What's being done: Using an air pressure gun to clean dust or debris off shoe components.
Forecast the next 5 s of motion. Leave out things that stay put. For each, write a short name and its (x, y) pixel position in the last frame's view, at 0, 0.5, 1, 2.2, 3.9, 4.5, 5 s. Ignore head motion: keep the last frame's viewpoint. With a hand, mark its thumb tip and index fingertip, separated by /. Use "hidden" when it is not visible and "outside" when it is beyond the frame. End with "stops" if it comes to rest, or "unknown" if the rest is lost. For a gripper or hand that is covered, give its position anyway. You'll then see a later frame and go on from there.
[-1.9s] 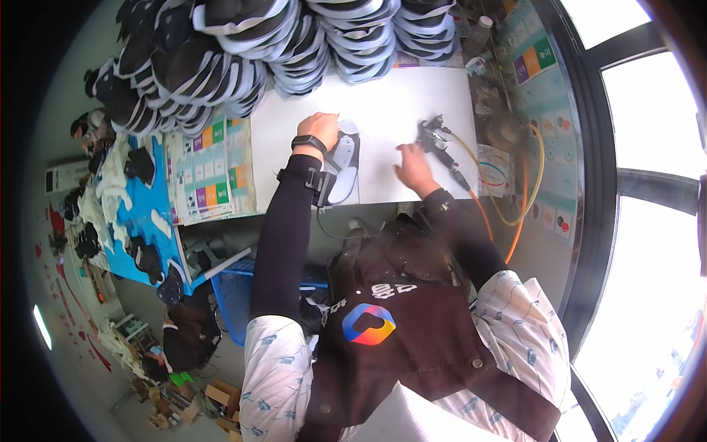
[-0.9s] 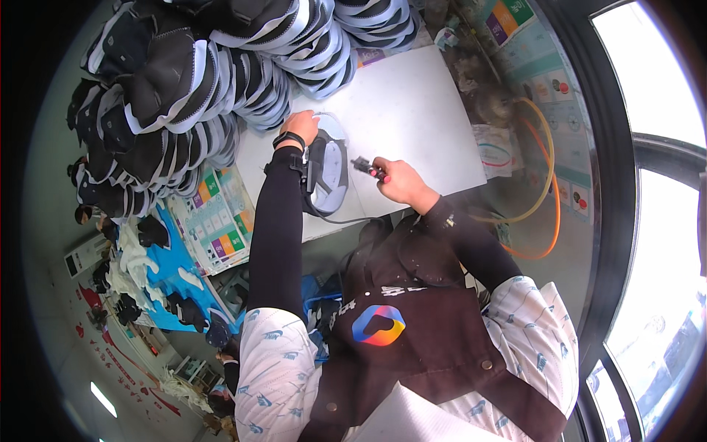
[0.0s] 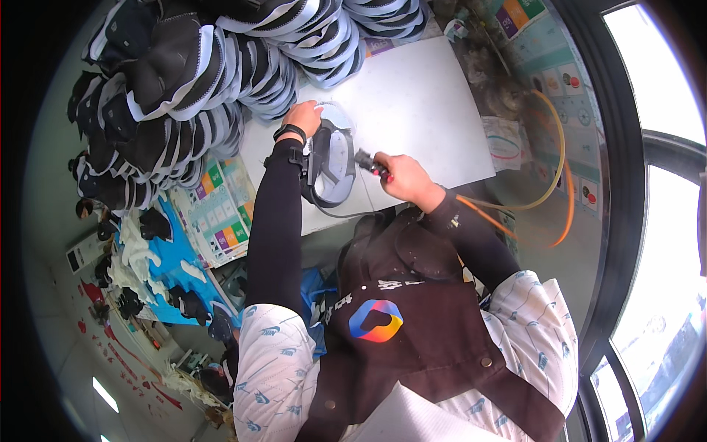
black and grey shoe upper: (331, 156) (332, 157) (331, 157) (328, 167) (324, 154) (320, 179) (321, 191)
air pressure gun with hoses: (373, 167) (373, 166) (373, 168) (376, 189) (364, 158) (358, 176) (357, 172)
left hand: (320, 108)/(315, 105) (316, 109)/(310, 107) (316, 109)/(309, 107) (306, 126)/(302, 123) (316, 136)/(302, 146) (301, 189)/(288, 188) (302, 220)/(290, 205)
right hand: (385, 178)/(376, 168) (388, 175)/(378, 164) (386, 179)/(379, 170) (389, 193)/(379, 189) (376, 173)/(370, 164) (371, 179)/(361, 175) (366, 174)/(363, 172)

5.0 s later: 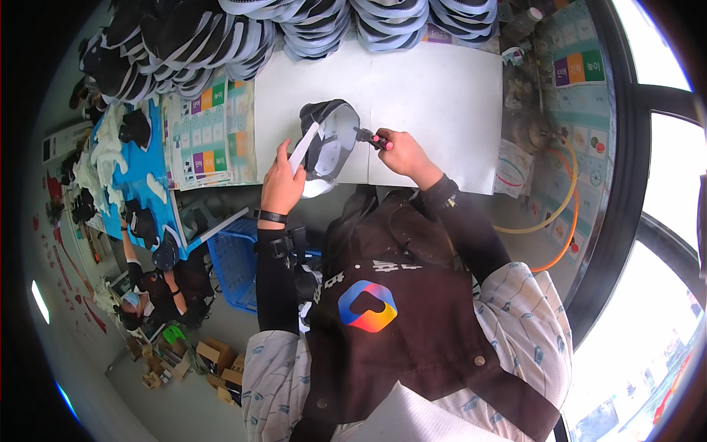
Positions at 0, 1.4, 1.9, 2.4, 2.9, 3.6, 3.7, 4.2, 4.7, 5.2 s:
black and grey shoe upper: (328, 144) (324, 167) (329, 156) (339, 146) (324, 153) (331, 142) (337, 134) (347, 136) (345, 137) (342, 137)
air pressure gun with hoses: (373, 139) (393, 157) (389, 153) (396, 147) (388, 156) (387, 173) (388, 164) (390, 148) (392, 153) (382, 158)
left hand: (299, 166)/(292, 147) (307, 167)/(305, 150) (309, 180)/(297, 159) (336, 187)/(311, 154) (293, 178)/(294, 152) (311, 157)/(306, 152) (320, 150)/(314, 143) (340, 156)/(319, 136) (330, 177)/(319, 134) (326, 174)/(318, 135)
right hand: (381, 144)/(377, 142) (404, 166)/(396, 158) (398, 162)/(393, 155) (402, 158)/(399, 148) (396, 172)/(389, 160) (399, 186)/(394, 175) (398, 177)/(392, 166) (401, 156)/(391, 147) (403, 161)/(392, 154) (396, 165)/(385, 156)

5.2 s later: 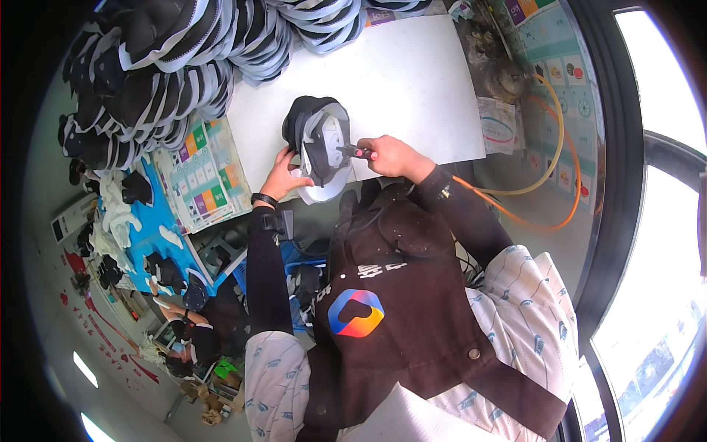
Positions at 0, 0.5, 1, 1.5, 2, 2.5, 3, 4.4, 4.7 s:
air pressure gun with hoses: (357, 152) (366, 148) (363, 144) (367, 154) (365, 160) (367, 145) (404, 107) (410, 114) (410, 114)
left hand: (312, 182)/(297, 148) (316, 185)/(298, 150) (320, 179)/(297, 146) (324, 174)/(301, 141) (324, 176)/(301, 141) (324, 174)/(300, 142) (321, 178)/(296, 146) (298, 255)/(206, 270) (307, 281)/(203, 314)
right hand: (372, 155)/(360, 149) (376, 156)/(365, 150) (376, 148)/(368, 144) (382, 156)/(375, 153) (376, 160)/(372, 158) (384, 149)/(376, 145) (410, 125)/(413, 106) (286, 269)/(322, 274) (295, 291)/(338, 301)

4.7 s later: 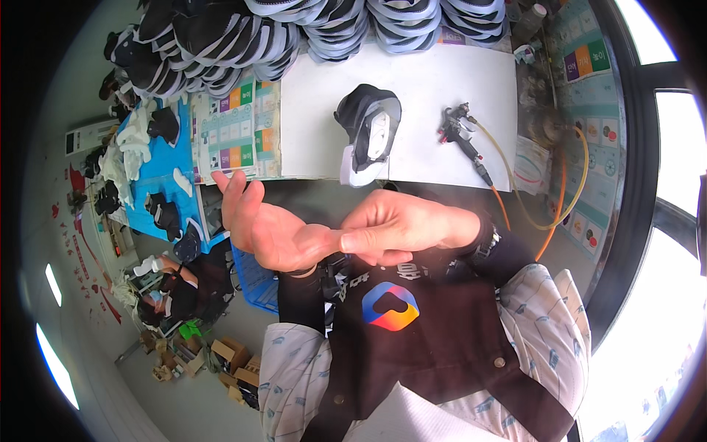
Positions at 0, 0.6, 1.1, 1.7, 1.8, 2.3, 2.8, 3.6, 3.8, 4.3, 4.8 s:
left hand: (357, 235)/(247, 231) (369, 251)/(258, 234) (374, 247)/(237, 229) (391, 242)/(276, 157) (389, 255)/(297, 147) (349, 268)/(349, 115) (376, 252)/(369, 160) (370, 240)/(362, 162) (364, 232)/(348, 152) (359, 235)/(348, 161) (349, 244)/(340, 150)
right hand: (340, 244)/(370, 269) (356, 263)/(359, 275) (370, 261)/(371, 287) (365, 257)/(391, 272) (367, 256)/(384, 283) (342, 258)/(362, 279) (341, 237)/(355, 272) (358, 236)/(349, 254) (357, 245)/(347, 250) (358, 238)/(346, 255) (355, 225)/(354, 235)

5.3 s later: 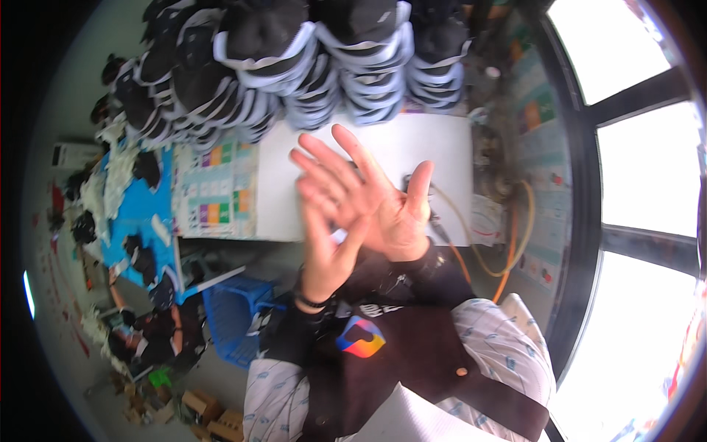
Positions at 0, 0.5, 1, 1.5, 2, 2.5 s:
air pressure gun with hoses: (424, 206) (424, 206) (424, 206) (424, 206) (424, 206) (408, 190)
left hand: (361, 222)/(315, 178) (435, 244)/(424, 199) (420, 271)/(456, 206) (459, 267)/(471, 189) (331, 237)/(336, 204) (320, 258)/(305, 245)
right hand: (440, 160)/(333, 127) (490, 200)/(379, 116) (405, 245)/(342, 155) (474, 204)/(363, 178) (422, 182)/(435, 160) (417, 215)/(420, 192)

